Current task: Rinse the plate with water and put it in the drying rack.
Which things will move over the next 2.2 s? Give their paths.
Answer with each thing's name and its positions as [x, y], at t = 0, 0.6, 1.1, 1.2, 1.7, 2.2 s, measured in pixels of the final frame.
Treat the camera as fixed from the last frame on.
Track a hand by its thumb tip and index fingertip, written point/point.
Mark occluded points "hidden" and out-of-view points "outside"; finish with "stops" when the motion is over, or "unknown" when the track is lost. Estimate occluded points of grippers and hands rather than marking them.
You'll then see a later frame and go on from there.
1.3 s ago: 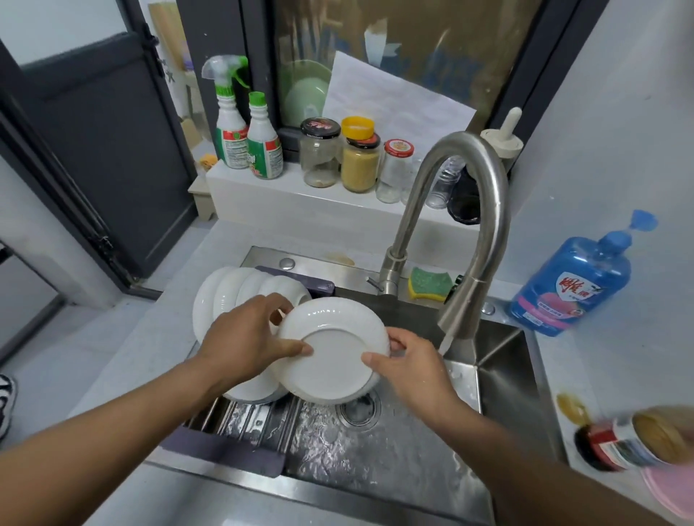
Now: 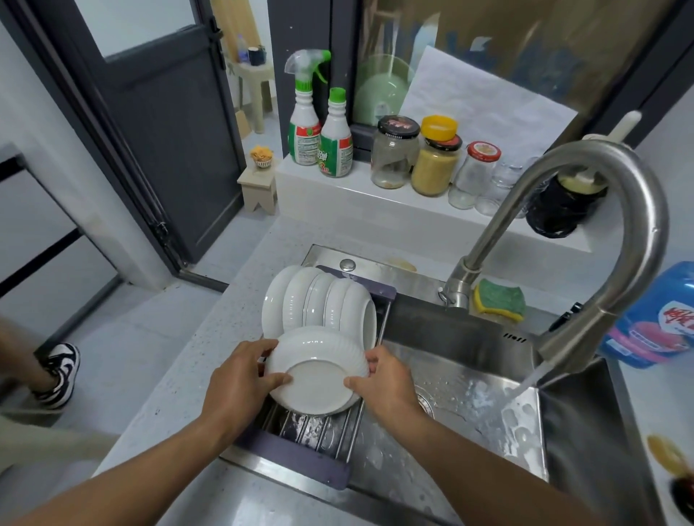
white plate: [317, 371] [315, 370] [330, 384] stops
left hand: [290, 377]/[279, 343] [294, 362]/[284, 328] [431, 311]/[406, 313] [453, 301]/[425, 303] [457, 292]/[433, 290] [458, 282]/[435, 282]
right hand: [344, 383]/[361, 361] [358, 383]/[368, 363] [469, 427]/[473, 439] [482, 432]/[485, 443] [503, 424]/[507, 426] [503, 425]/[511, 431]

